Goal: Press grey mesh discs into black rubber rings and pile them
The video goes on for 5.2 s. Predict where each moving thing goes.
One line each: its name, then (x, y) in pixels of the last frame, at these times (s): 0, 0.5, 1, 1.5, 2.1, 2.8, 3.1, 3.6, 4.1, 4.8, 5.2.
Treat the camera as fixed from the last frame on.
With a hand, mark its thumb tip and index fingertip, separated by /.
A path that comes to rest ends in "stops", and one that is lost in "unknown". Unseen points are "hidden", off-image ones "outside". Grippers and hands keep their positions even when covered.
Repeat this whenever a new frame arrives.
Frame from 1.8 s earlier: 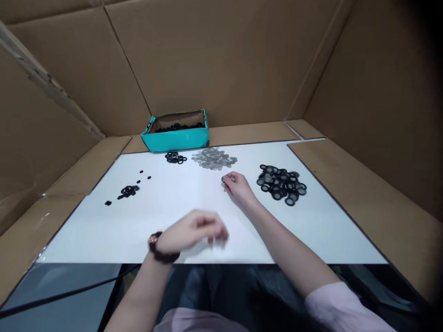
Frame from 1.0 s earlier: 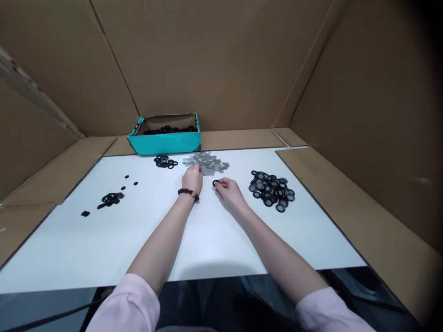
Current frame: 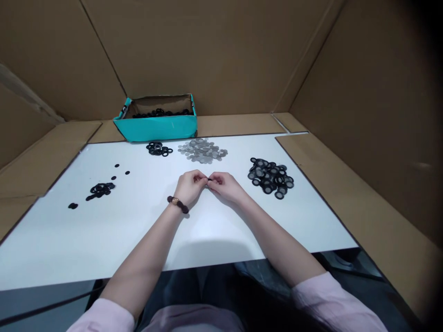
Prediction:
black rubber ring: (209, 179) (208, 179) (208, 181) (206, 185) (208, 183) (206, 187) (208, 185) (207, 186) (206, 187) (207, 184) (207, 189)
left hand: (205, 180)/(207, 182) (204, 180)/(207, 184) (203, 179)/(206, 183) (204, 185)/(205, 188) (205, 183)/(202, 188) (204, 187)/(199, 191) (206, 185)/(200, 190) (204, 188)/(198, 191) (205, 187)/(201, 192) (204, 186)/(200, 190) (205, 190)/(198, 194)

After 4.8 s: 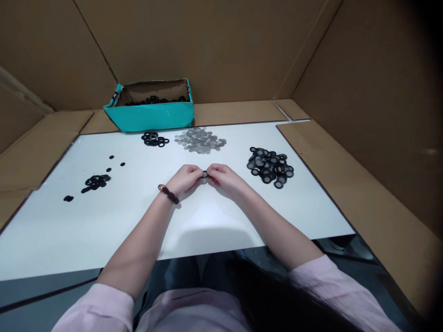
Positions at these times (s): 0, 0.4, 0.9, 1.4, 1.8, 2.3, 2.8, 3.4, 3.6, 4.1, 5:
left hand: (202, 177)/(198, 181) (203, 180)/(196, 184) (202, 175)/(201, 179) (204, 173)/(199, 179) (203, 172)/(200, 176) (206, 171)/(202, 175) (208, 177)/(202, 181) (207, 176)/(201, 181) (207, 179)/(202, 183) (206, 172)/(199, 176) (212, 178)/(206, 182)
right hand: (204, 174)/(210, 177) (204, 177)/(210, 182) (203, 172)/(206, 172) (203, 172)/(201, 169) (203, 171)/(207, 171) (206, 171)/(204, 168) (208, 174)/(203, 171) (207, 174)/(204, 168) (204, 174)/(203, 175) (206, 172)/(207, 168) (212, 175)/(205, 176)

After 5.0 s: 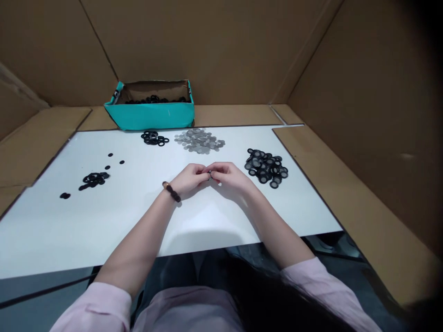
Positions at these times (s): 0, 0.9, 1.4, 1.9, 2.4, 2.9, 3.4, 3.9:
black rubber ring: (209, 172) (271, 158) hidden hidden hidden hidden hidden hidden
grey mesh disc: (209, 172) (271, 158) hidden hidden hidden hidden hidden hidden
black rubber ring: hidden hidden hidden (187, 142) (216, 159) (216, 158) (208, 165) (208, 172)
grey mesh disc: hidden hidden hidden hidden hidden hidden (202, 165) (208, 174)
left hand: (212, 178)/(206, 181) (153, 145)/(152, 142) (153, 141)/(153, 140) (182, 143)/(183, 142) (194, 148)/(194, 148) (192, 148)/(195, 148) (203, 167)/(204, 165) (204, 171)/(206, 173)
right hand: (212, 175)/(205, 175) (265, 155)/(262, 156) (218, 157)/(214, 161) (218, 155)/(216, 158) (217, 157)/(217, 161) (216, 157)/(217, 161) (205, 166)/(209, 170) (211, 173)/(212, 178)

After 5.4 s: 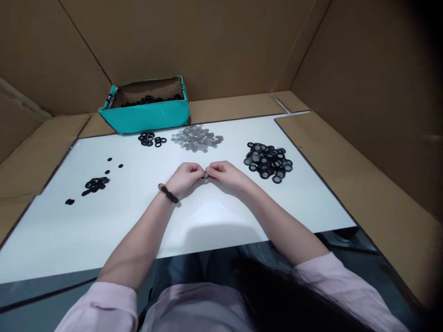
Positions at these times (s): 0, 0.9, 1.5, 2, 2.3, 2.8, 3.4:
right hand: (204, 171)/(214, 179) (203, 173)/(216, 181) (208, 176)/(209, 178) (202, 170)/(209, 175) (204, 168)/(206, 168) stops

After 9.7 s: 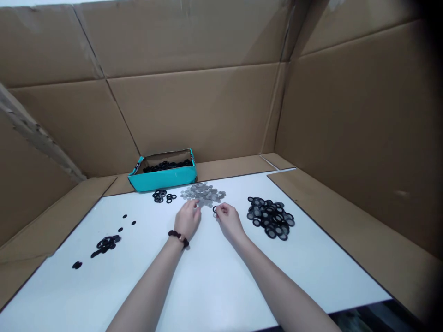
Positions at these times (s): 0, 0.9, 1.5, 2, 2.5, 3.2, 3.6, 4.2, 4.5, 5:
black rubber ring: (215, 209) (213, 209) (204, 221) (205, 222) (203, 227) (205, 229) (205, 230) stops
grey mesh disc: hidden (197, 204) (201, 223) (204, 225) (203, 229) (205, 231) (205, 232) stops
left hand: (199, 209)/(201, 205) (195, 205)/(198, 205) (201, 220)/(200, 217) (208, 223)/(202, 224) (203, 224)/(202, 230) (205, 227)/(202, 232) (203, 226)/(203, 232) (208, 234)/(201, 241) (207, 232)/(203, 240) (206, 230)/(202, 238)
right hand: (215, 207)/(216, 213) (213, 208)/(214, 212) (200, 223)/(204, 225) (203, 222)/(206, 225) (206, 227)/(207, 233) (204, 224)/(207, 229) (204, 227)/(209, 233) (204, 230)/(212, 238) (205, 230)/(213, 239) (205, 230)/(209, 235)

